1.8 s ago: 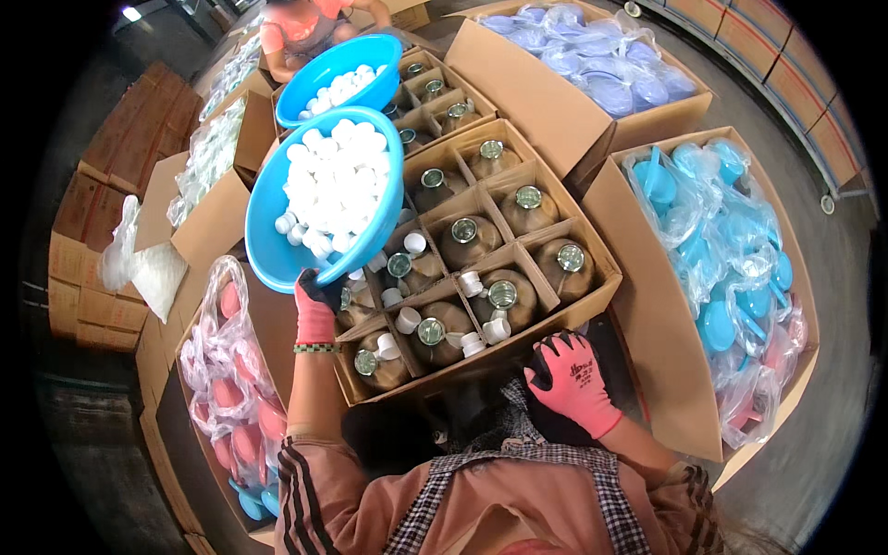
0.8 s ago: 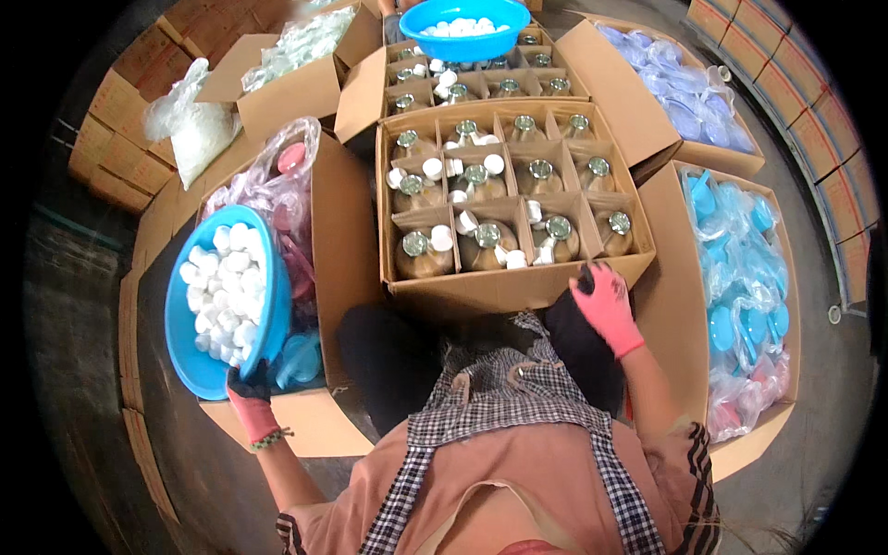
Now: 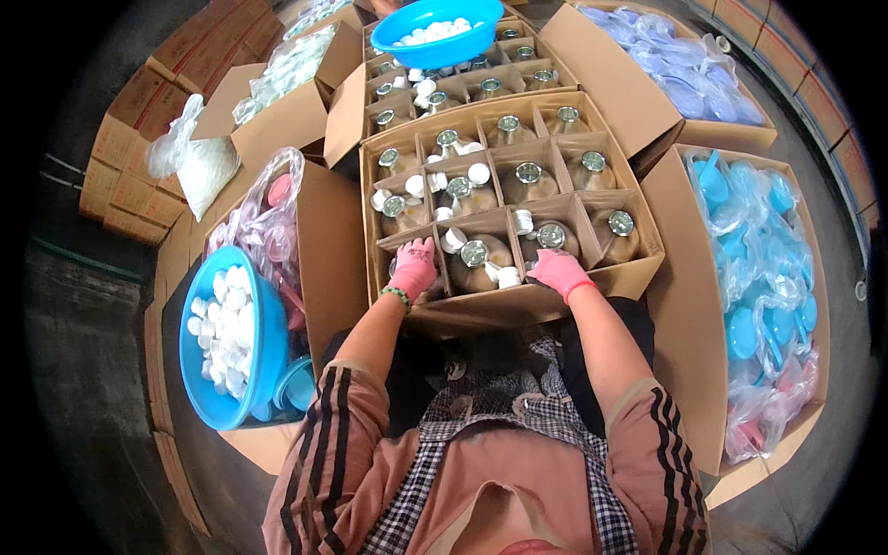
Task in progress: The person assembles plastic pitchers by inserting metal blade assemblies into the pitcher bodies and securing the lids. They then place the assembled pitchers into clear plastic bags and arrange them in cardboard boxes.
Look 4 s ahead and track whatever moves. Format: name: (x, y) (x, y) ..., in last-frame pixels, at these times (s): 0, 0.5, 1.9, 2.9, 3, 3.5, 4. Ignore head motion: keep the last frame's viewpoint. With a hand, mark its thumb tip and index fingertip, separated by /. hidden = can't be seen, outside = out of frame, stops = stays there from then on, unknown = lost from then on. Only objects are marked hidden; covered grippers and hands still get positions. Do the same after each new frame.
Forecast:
white bottle cap: (454, 240) (454, 240) (447, 216) hidden hidden (476, 253) (476, 253)
white bottle cap: (548, 267) (554, 264) hidden hidden hidden (556, 237) (556, 237)
white bottle cap: (523, 221) (523, 221) (523, 221) hidden hidden (618, 199) (620, 222)
left hand: (433, 263)/(428, 243) (414, 279)/(396, 247) (462, 241)/(451, 218) (502, 265)/(487, 245) (494, 247)/(480, 225) (466, 211)/(453, 205) (469, 205)/(446, 193)
right hand: (528, 272)/(540, 259) (548, 275)/(560, 253) (539, 239)/(554, 222) (528, 228)/(532, 228) (528, 223)/(531, 225) (610, 206)/(623, 195) (616, 233)/(627, 206)

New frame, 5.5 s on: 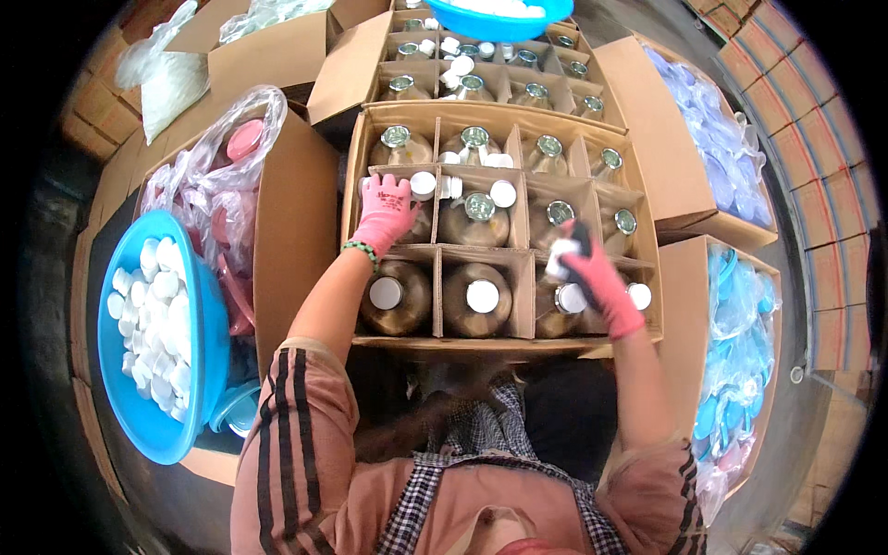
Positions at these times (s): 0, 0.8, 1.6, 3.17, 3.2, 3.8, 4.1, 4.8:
white bottle cap: (563, 255) hidden (563, 211) stops
white bottle cap: (368, 186) (361, 171) hidden (479, 204) stops
white bottle cap: (502, 194) (502, 194) (640, 200) (630, 220) stops
white bottle cap: (498, 161) (498, 161) (498, 161) (489, 166) (493, 166) (561, 137) (566, 136) hidden
white bottle cap: (450, 158) (450, 158) (450, 158) (450, 158) (450, 158) (450, 158) (455, 145) (470, 112)
left hand: (417, 206)/(406, 186) (372, 184)/(354, 154) (502, 216)/(491, 188) (407, 144)/(394, 121) (412, 143)/(396, 119) (420, 135)/(404, 115) (456, 160)/(441, 145) (473, 126)/(465, 105)
right hand: (555, 258)/(562, 233) (544, 207)/(559, 194) (628, 210)/(643, 189) (485, 166)/(497, 167) (486, 165)/(498, 165) (556, 141)/(570, 136) (557, 145)/(571, 134) (530, 140)/(541, 139)

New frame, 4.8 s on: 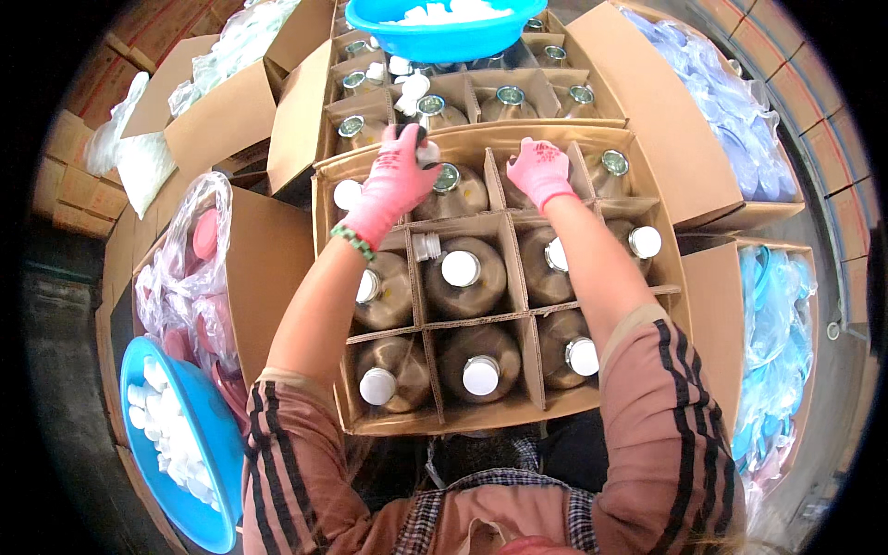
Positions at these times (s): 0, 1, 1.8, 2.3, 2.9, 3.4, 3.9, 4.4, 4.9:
blue basin of white caps: (180, 441) (180, 441) (180, 441) (180, 441) (180, 441) (180, 441) (178, 445) (183, 554) outside
white bottle cap: (427, 153) (440, 174) stops
white bottle cap: (426, 247) hidden (526, 322) hidden hidden (612, 157) stops
left hand: (437, 166)/(421, 143) (432, 245)/(430, 226) (502, 409)/(473, 367) (519, 446)/(519, 407) (513, 436)/(507, 397) (306, 511)/(275, 491) (209, 500)/(211, 483) outside outside
right hand: (512, 159)/(526, 153) (482, 427)/(489, 400) (552, 323)/(544, 290) (597, 158)/(614, 146) (602, 154)/(629, 140) (599, 420)/(616, 388) (586, 403)/(597, 383) (592, 402)/(602, 382) (591, 396)/(602, 379)

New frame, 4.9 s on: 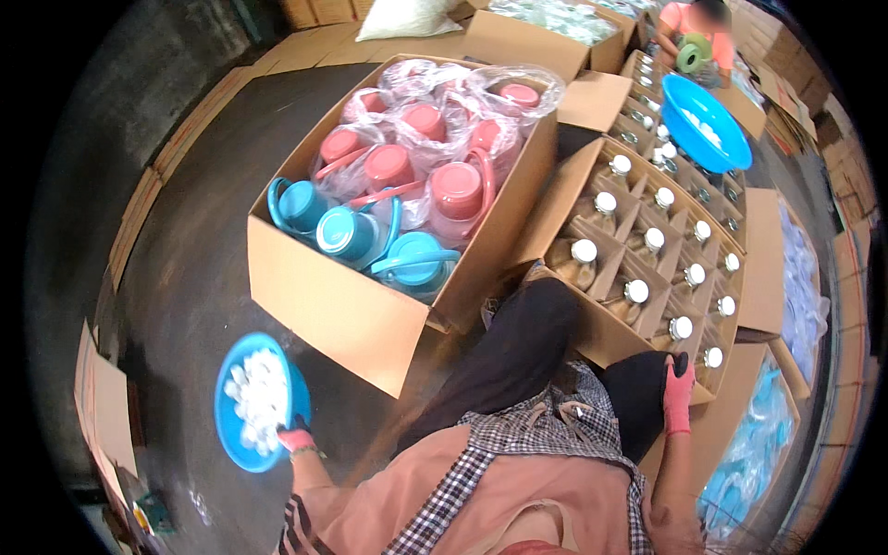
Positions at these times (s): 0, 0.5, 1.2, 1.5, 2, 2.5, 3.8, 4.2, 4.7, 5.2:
blue basin of white caps: (261, 401) (311, 416) hidden hidden hidden hidden hidden hidden hidden (318, 411)
cardboard box of blue pitchers: (735, 451) (735, 451) (735, 451) (735, 451) (735, 451) (735, 451) (739, 485) (742, 470) (743, 457) (743, 457)
left hand: (294, 413)/(283, 411) (336, 416)/(329, 420) (601, 344)/(617, 325) (586, 355)/(598, 335) (576, 348)/(585, 328) (577, 351)/(587, 331) (624, 337)/(636, 322) (636, 350)/(649, 337) (632, 347)/(647, 333) (422, 239)/(406, 209)
right hand: (672, 359)/(678, 358) (672, 361)/(677, 361) (689, 479)/(700, 488) (662, 512)/(672, 515) (704, 510)/(708, 516) (687, 499)/(698, 508) (650, 543)/(653, 546) (654, 534)/(671, 540) (649, 536)/(660, 544) (683, 454)/(707, 450)

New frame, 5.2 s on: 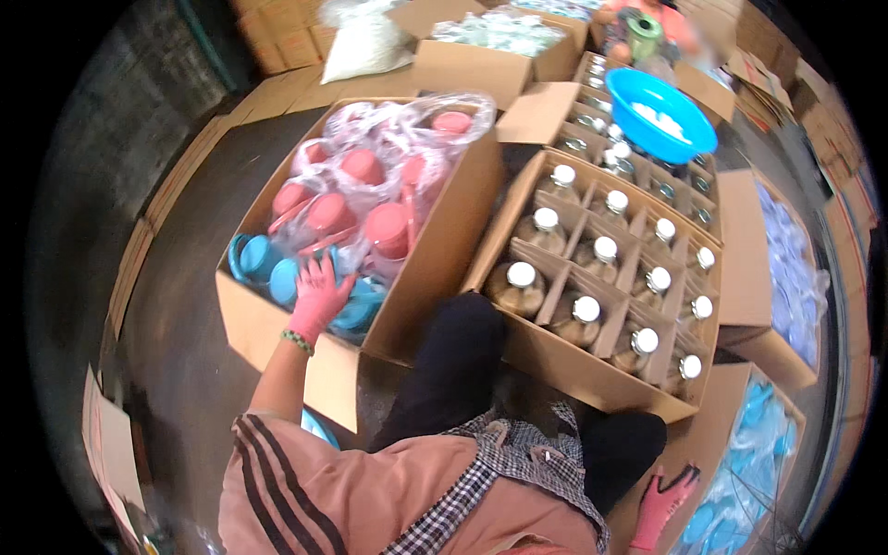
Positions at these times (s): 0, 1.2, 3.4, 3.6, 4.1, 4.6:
pink plastic pitcher: (391, 236) (391, 236) (488, 300) (509, 311) (543, 322) (526, 316)
clear plastic bag: (386, 261) (386, 261) (491, 324) (515, 352) (512, 433) (562, 425)
left hand: (351, 286)/(334, 259) (396, 220)/(385, 201) (402, 281)/(444, 277) (450, 330)/(463, 287) (446, 381)/(456, 330) (525, 293)/(541, 277)
right hand: (661, 471)/(690, 463) (598, 430)/(637, 403) (515, 440)/(569, 374) (586, 440)/(612, 364) (538, 462)/(596, 405) (535, 466)/(596, 405)

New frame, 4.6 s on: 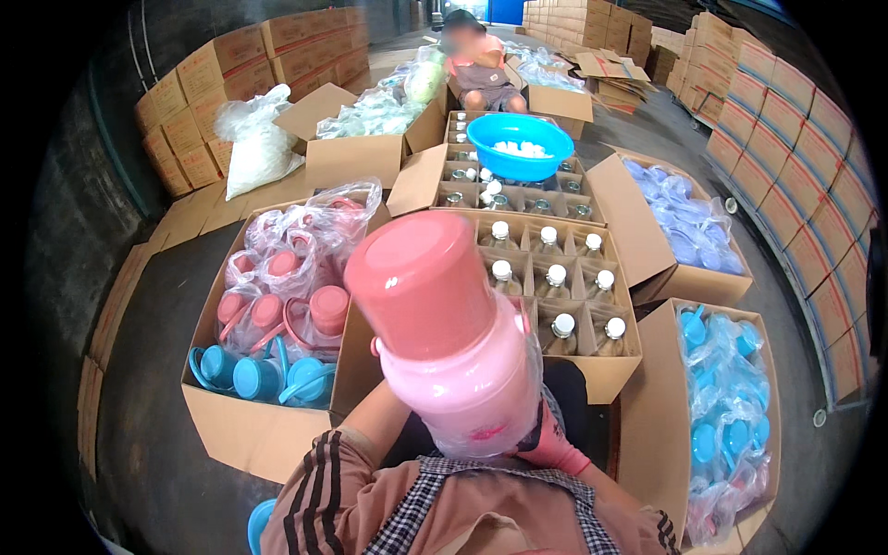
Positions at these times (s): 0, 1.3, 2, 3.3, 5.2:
pink plastic pitcher: (451, 340) (568, 391) (568, 404) (491, 356) (454, 364)
clear plastic bag: (520, 416) (473, 420) (460, 373) hidden hidden
left hand: (442, 321)/(451, 305) (507, 368)/(504, 353) (482, 438)/(485, 379) (406, 321)/(409, 310) (432, 345)/(431, 329)
right hand: (510, 453)/(538, 385) (584, 432)/(588, 407) (573, 406)/(570, 389) (534, 395)/(538, 382) (632, 274)/(648, 267)

